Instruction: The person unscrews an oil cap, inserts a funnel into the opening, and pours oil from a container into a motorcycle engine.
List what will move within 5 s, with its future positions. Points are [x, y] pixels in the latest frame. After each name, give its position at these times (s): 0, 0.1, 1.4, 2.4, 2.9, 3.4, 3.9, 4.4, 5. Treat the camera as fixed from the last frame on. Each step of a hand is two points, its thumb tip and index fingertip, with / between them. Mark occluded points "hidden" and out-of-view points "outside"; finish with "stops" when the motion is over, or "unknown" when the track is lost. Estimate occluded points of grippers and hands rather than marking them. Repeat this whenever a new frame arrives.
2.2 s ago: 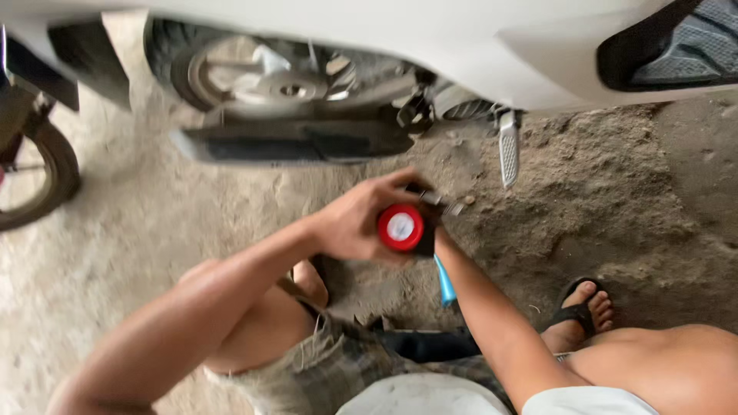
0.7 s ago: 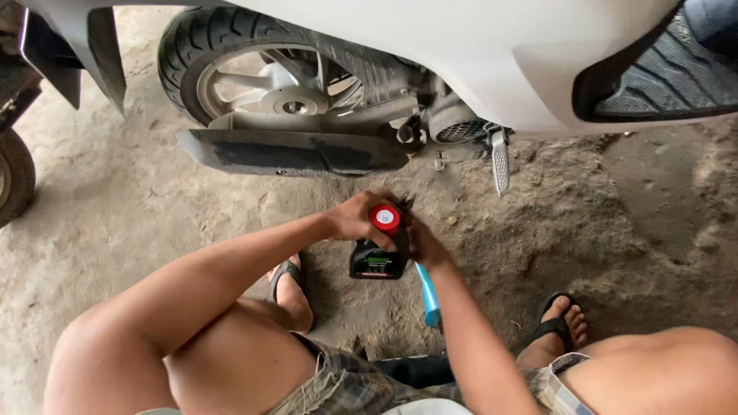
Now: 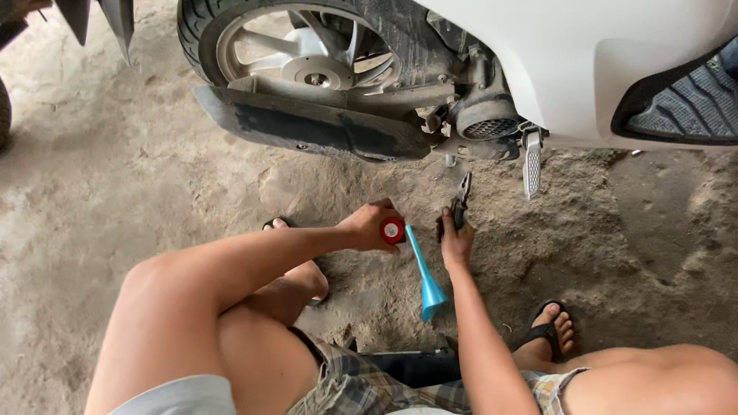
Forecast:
black Motul oil bottle: [387, 235] [383, 230] [364, 233] stops
red bottle cap: [392, 231] [385, 228] [360, 232] stops
pliers: [460, 202] [459, 190] [442, 151] [444, 124] [456, 177] [474, 217] [491, 240] stops
left hand: [394, 253]/[400, 225] [385, 246]/[388, 224] [406, 243]/[406, 242] [421, 150]/[414, 153] [413, 137]/[410, 136] [424, 110]/[418, 120] [426, 138]/[424, 137] [428, 136]/[434, 122] [423, 137]/[428, 129]
right hand: [447, 210]/[441, 226] [447, 201]/[438, 217] [430, 162]/[428, 178] [455, 125]/[468, 120] [471, 184]/[469, 195] [477, 235]/[483, 240] [466, 228]/[476, 226] [461, 229]/[467, 226] [464, 238]/[471, 237]

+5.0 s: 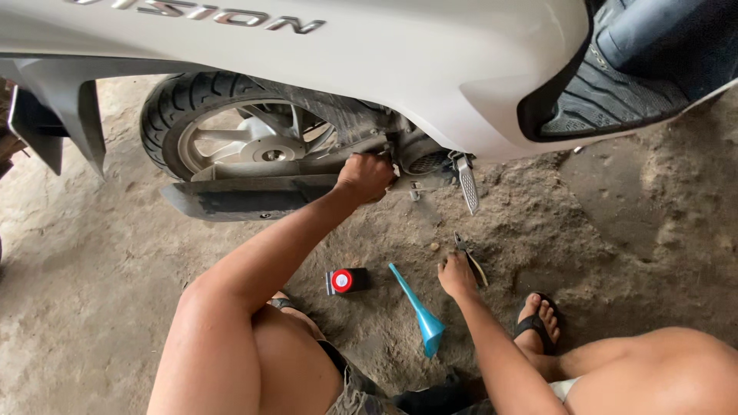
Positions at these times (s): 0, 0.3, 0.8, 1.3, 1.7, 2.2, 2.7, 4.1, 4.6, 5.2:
black Motul oil bottle: [347, 280] [347, 280] [347, 280] [347, 280] [347, 280] [347, 280] [347, 280] [344, 272] [352, 275] [361, 239]
red bottle cap: [341, 280] [341, 280] [341, 280] [341, 280] [341, 280] [341, 280] [341, 280] [351, 211] [355, 214] hidden
dark engine oil cap with dipstick: hidden hidden hidden hidden [387, 177] [402, 234] [473, 280] stops
left hand: [375, 182]/[378, 174] [374, 181]/[377, 178] [375, 183]/[377, 172] [378, 183]/[379, 173] [382, 196]/[371, 188] [395, 253]/[378, 249] [370, 265]/[362, 252] [385, 255]/[398, 217] [387, 249]/[379, 226] [368, 213]/[358, 202]
right hand: [440, 264]/[447, 262] [451, 271]/[456, 271] [448, 272]/[456, 270] [446, 273]/[453, 272] [439, 259]/[441, 260] [407, 227]/[405, 232] [468, 265]/[476, 270] [361, 275]/[342, 214] [337, 263]/[352, 208] [343, 252]/[360, 212]

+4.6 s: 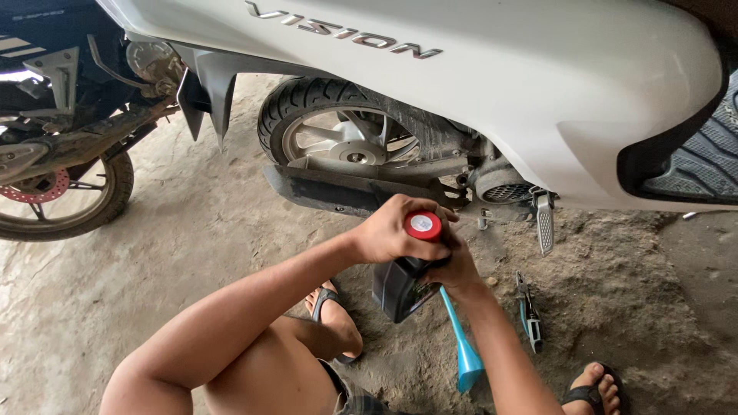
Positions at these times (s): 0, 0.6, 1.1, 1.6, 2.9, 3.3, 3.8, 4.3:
black Motul oil bottle: [406, 280] [420, 252] [421, 253] [400, 266] [413, 267] [413, 270] [416, 265] [417, 263]
left hand: [449, 261]/[445, 238] [438, 224]/[430, 212] [440, 210]/[416, 207] [426, 243]/[414, 232] [436, 233]/[417, 231] [434, 236]/[416, 238] [441, 225]/[416, 231] [439, 243]/[409, 236]
right hand: [396, 264]/[422, 218] [404, 256]/[428, 223] [405, 252]/[433, 223] [381, 260]/[415, 240] [399, 253]/[430, 227] [400, 260]/[429, 238] [404, 259]/[432, 228] [404, 261]/[419, 242]

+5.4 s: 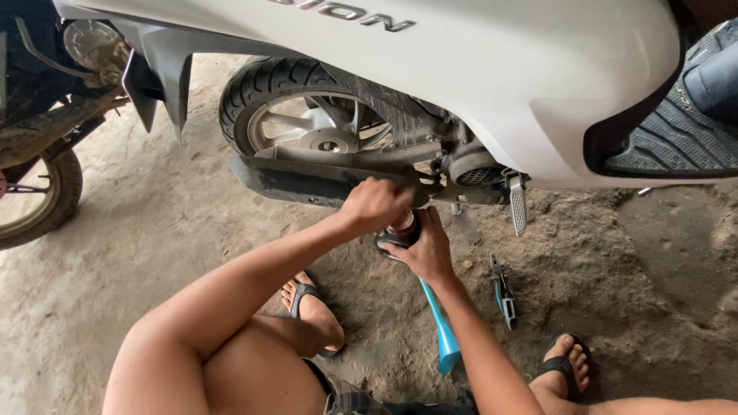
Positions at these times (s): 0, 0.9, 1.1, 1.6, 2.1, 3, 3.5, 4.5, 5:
black Motul oil bottle: [397, 239] [389, 274] [388, 275] [392, 272] [392, 271] [395, 272] [397, 272] [390, 272] [389, 272]
round foil bottle seal: [400, 222] [391, 274] [390, 276] [392, 274] [392, 274] hidden hidden [381, 268] hidden
left hand: [423, 201]/[395, 213] [376, 261]/[376, 261] [378, 266]/[380, 263] [388, 267]/[387, 266] [392, 268]/[386, 266] [400, 281]/[401, 282] [393, 282]/[387, 277] [387, 271]/[385, 269] [390, 278]/[391, 274]
right hand: [381, 246]/[411, 215] [382, 291]/[397, 267] [379, 292]/[398, 269] [383, 292]/[391, 265] [384, 291]/[393, 270] [380, 301]/[398, 282] [385, 288]/[395, 274] stops

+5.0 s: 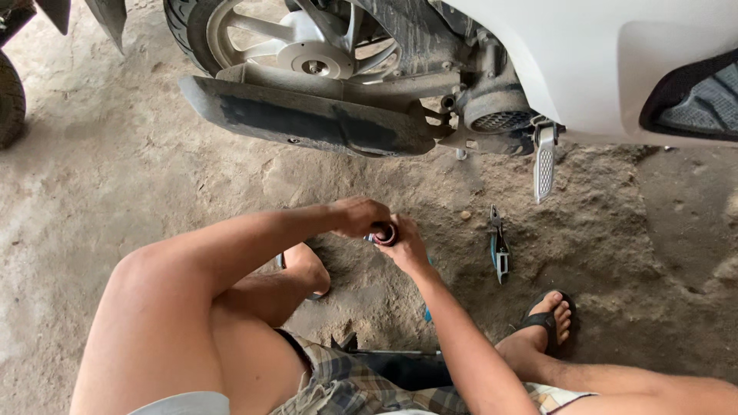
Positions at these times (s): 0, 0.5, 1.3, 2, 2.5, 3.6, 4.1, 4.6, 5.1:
blue plastic funnel: [428, 314] [428, 314] [428, 283] [446, 292] [484, 176] [418, 171] [422, 127] [363, 126] [348, 139]
left hand: [383, 235]/[384, 229] [384, 201]/[381, 196] [336, 231]/[337, 224] [413, 200]/[401, 192] [432, 206]/[408, 210] [393, 185]/[380, 169] [408, 122]/[390, 125] [387, 114]/[379, 87] [395, 111]/[387, 98]
right hand: [375, 244]/[388, 226] [378, 246]/[388, 227] [414, 264]/[430, 263] [417, 255]/[418, 250] [419, 192]/[423, 193] [426, 136]/[443, 127] [443, 122]/[446, 128] [438, 184]/[439, 181] [381, 266]/[393, 220]

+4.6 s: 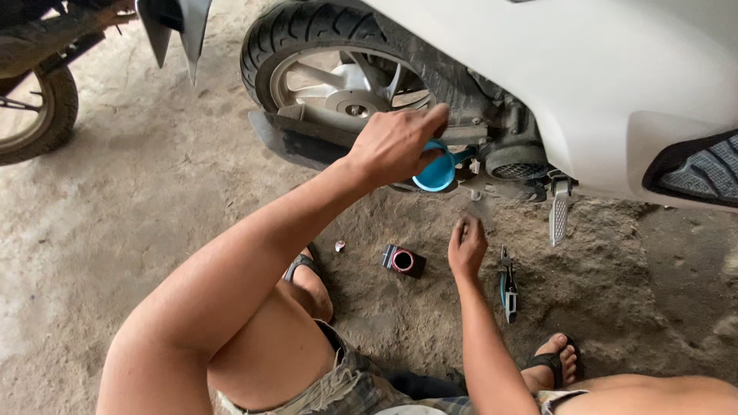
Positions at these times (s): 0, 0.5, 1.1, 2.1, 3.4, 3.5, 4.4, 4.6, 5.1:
black Motul oil bottle: [404, 261] [404, 261] [401, 263] [414, 254] [420, 224] stops
blue plastic funnel: [438, 166] [435, 172] [439, 170] [448, 170] [453, 161] stops
left hand: [435, 156]/[432, 134] [442, 153]/[437, 143] [445, 146]/[443, 142] [426, 152]/[424, 149] [426, 151]/[419, 145] stops
right hand: [462, 219]/[462, 216] [401, 291]/[416, 248] [401, 281]/[407, 255] [409, 262]/[428, 234] [415, 216]/[426, 214] [419, 216]/[432, 216] [421, 206]/[429, 212] [421, 206]/[431, 207] [420, 207]/[426, 199]

